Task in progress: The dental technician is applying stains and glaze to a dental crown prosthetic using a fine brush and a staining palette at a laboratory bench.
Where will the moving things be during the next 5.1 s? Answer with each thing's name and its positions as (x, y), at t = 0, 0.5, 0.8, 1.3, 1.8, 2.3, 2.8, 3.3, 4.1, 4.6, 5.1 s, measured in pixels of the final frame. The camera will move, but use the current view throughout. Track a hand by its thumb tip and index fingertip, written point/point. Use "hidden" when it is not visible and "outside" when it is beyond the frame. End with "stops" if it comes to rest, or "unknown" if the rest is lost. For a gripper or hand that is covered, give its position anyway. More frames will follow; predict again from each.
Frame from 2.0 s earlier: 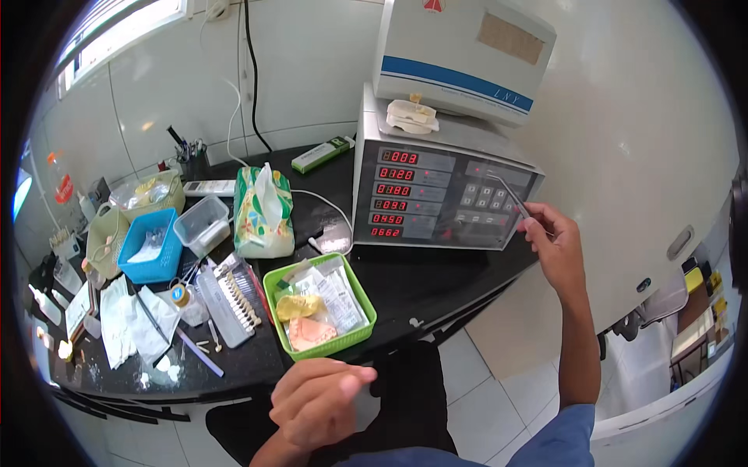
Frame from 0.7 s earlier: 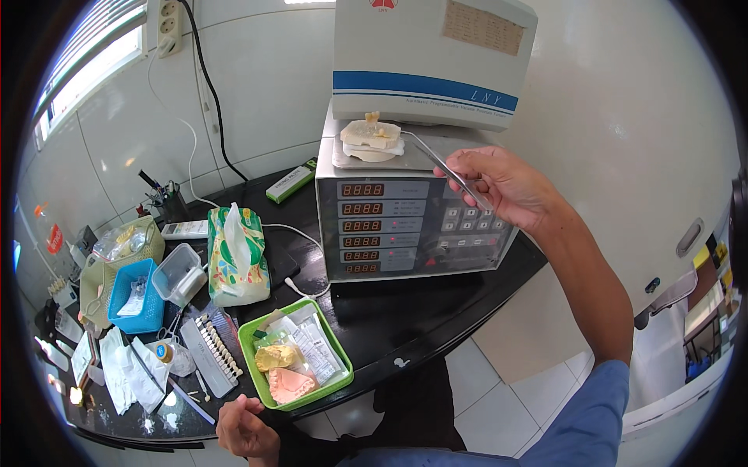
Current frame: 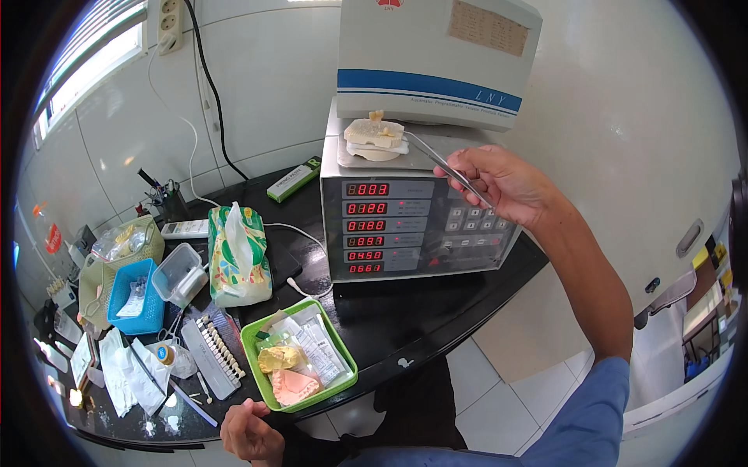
metal tweezers: (449, 169) (450, 166) (456, 164) (476, 167) (506, 181) (512, 185) (510, 143) (490, 151) (486, 151) (477, 150) (482, 147)
angular honeycomb firing tray: (375, 132) (374, 131) (381, 128) (404, 131) (437, 143) (440, 150) stops
larger dental crown: (376, 116) (375, 116) (382, 112) (408, 115) (441, 127) (445, 134) (445, 134) (445, 134) (445, 131) (446, 144) (446, 144)
right hand: (450, 159)/(441, 171) (452, 156)/(444, 167) (458, 153)/(450, 161) (481, 157)/(477, 165) (512, 174)/(503, 180) (514, 175)/(506, 184) (527, 160)/(524, 157) (510, 167)/(509, 158) (507, 165)/(504, 156) (501, 162)/(497, 155) (505, 159)/(501, 150)

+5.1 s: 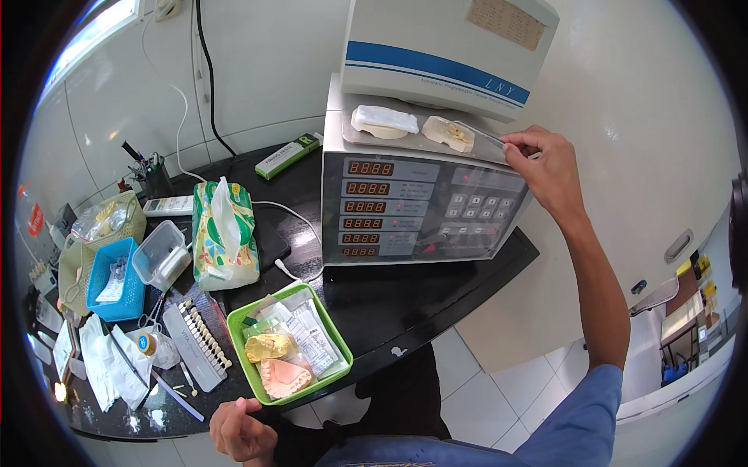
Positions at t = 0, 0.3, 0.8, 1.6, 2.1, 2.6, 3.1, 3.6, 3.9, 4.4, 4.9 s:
metal tweezers: (489, 135) (499, 130) (499, 133) (497, 133) (465, 113) (439, 114) (479, 114) (506, 145) (507, 149) (498, 133) (450, 119)
larger dental crown: (452, 128) (452, 128) (452, 128) (453, 127) (417, 107) (389, 115) stops
smaller dental crown: (460, 138) (460, 138) (460, 138) (460, 138) (460, 138) (460, 138) (460, 138) (460, 138) (462, 139) (453, 119) (397, 113)
left hand: (235, 414)/(234, 401) (236, 413)/(236, 401) (236, 412)/(236, 401) (236, 414)/(236, 403) (236, 415)/(237, 404) (237, 418)/(238, 407) (253, 425)/(238, 405) (235, 411)/(236, 400) stops
right hand: (512, 150)/(507, 140) (523, 147)/(518, 136) (525, 146)/(520, 138) (521, 143)/(516, 135) (492, 123)/(487, 113) (468, 125)/(463, 116) (510, 131)/(505, 120) (532, 158)/(526, 150) (531, 159)/(525, 152) (523, 142)/(517, 134) (478, 129)/(474, 121)

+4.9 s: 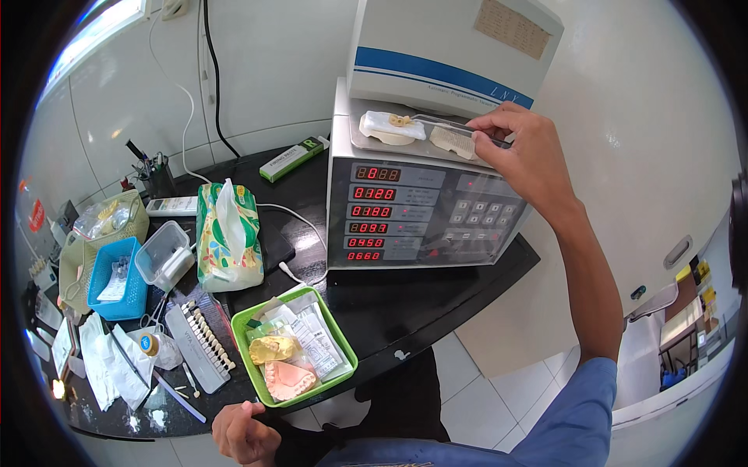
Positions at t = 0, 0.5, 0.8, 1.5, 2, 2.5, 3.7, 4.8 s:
metal tweezers: (458, 126) (497, 134) (497, 135) (490, 109) (481, 107) (478, 108) (476, 116) (473, 91)
left hand: (238, 413)/(241, 404) (240, 414)/(242, 404) (240, 413)/(241, 403) (243, 418)/(238, 401) (246, 419)/(237, 402) (253, 424)/(237, 403) (253, 423)/(239, 403) (244, 416)/(241, 406)
right hand: (485, 136)/(481, 129) (520, 142)/(515, 135) (519, 142)/(514, 136) (523, 109)/(513, 101) (509, 103)/(498, 96) (504, 105)/(493, 97) (506, 112)/(498, 105) (511, 102)/(506, 88)

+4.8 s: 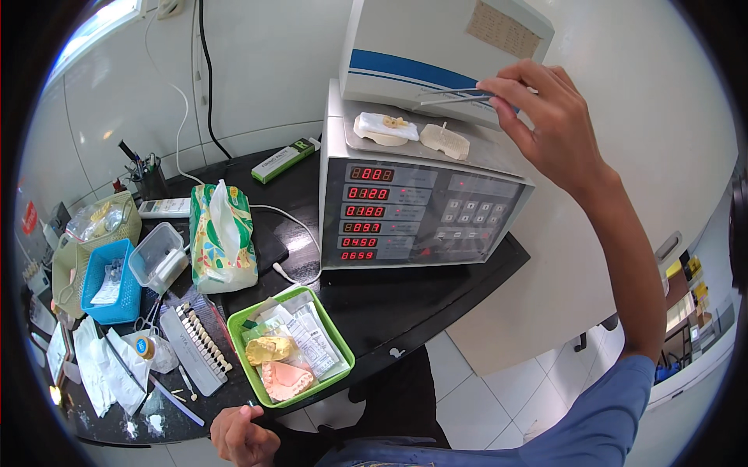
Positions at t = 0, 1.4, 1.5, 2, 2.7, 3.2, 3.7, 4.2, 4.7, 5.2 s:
metal tweezers: (462, 95) (449, 143) (445, 140) (441, 139) (470, 147) (480, 154) (482, 149) (483, 155) (463, 155) (473, 150)
white fibre firing pad: (387, 126) (387, 126) (381, 125) (381, 122) (417, 128) (426, 134) (425, 133) (425, 135) (424, 134) (437, 134)
larger dental crown: (390, 121) (390, 121) (385, 120) (385, 118) (419, 125) (428, 130) (427, 129) (426, 130) (426, 131) (440, 130)
smaller dental crown: (401, 123) (401, 123) (395, 122) (394, 118) (427, 125) (437, 129) (436, 128) (434, 129) (433, 130) (446, 129)
right hand: (498, 105)/(493, 91) (474, 165)/(470, 141) (472, 164)/(468, 139) (466, 160)/(460, 137) (496, 174)/(491, 147) (504, 180)/(500, 156) (499, 169)/(498, 151) (507, 174)/(505, 158) (480, 177)/(478, 154) (494, 174)/(491, 151)

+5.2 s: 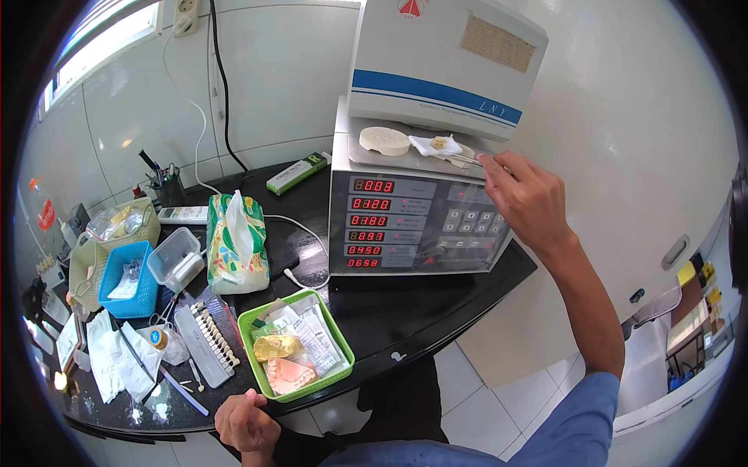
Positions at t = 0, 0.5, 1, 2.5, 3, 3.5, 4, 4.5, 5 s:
metal tweezers: (471, 160) (475, 168) (432, 156) (459, 268) (409, 329) (403, 340) (437, 287) (420, 287) hidden
round ceramic firing tray: (385, 141) (385, 141) (385, 141) (399, 232) (381, 306) (378, 311) (390, 306) (390, 306) (401, 303)
left hand: (245, 403)/(247, 391) (244, 403)/(247, 391) (245, 402)/(247, 390) (267, 401)/(256, 389) (173, 390)/(164, 371) (174, 391)/(167, 377) (179, 384)/(177, 375) (187, 380)/(183, 377) (172, 381)/(168, 378)
right hand: (492, 183)/(487, 160) (498, 185)/(494, 168) (459, 175)/(457, 156) (485, 282)/(476, 267) (438, 333)/(425, 324) (433, 342)/(423, 334) (459, 291)/(455, 285) (438, 291)/(438, 279) (399, 322)/(391, 286)

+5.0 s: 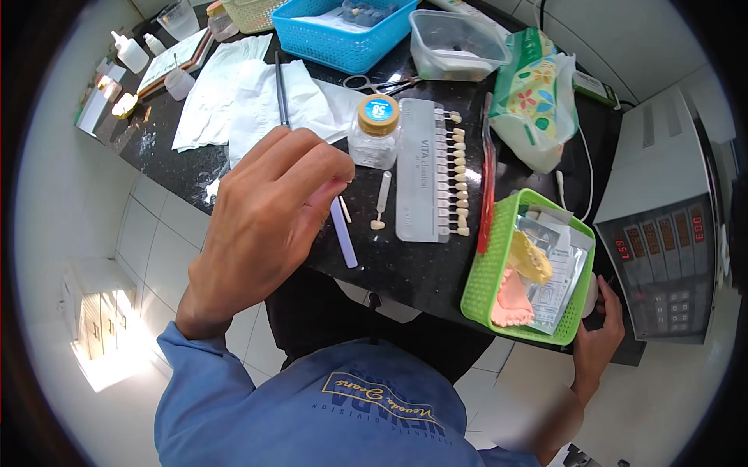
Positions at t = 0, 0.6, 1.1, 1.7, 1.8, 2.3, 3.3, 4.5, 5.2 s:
round ceramic firing tray: (590, 295) (542, 322) (321, 226) (290, 192) (290, 192) (308, 202) (311, 204) (316, 211) (316, 211)
thin ceramic firing peg: hidden (250, 163) (195, 167) (255, 184) (266, 188) (323, 205) (303, 221) (302, 232) (303, 234)
left hand: (331, 185)/(331, 179) (241, 166)/(234, 150) (200, 171)/(191, 146) (274, 229)/(277, 150) (283, 249)/(272, 155) (307, 262)/(296, 145) (305, 258)/(292, 150) (300, 264)/(298, 170) (301, 264)/(300, 172)
right hand: (576, 309)/(603, 278) (490, 371)/(580, 278) (306, 260)/(331, 206) (297, 235)/(282, 210) (327, 234)/(307, 201) (334, 209)/(330, 192) (342, 233)/(340, 203) (354, 221)/(354, 207) (361, 230)/(354, 206)

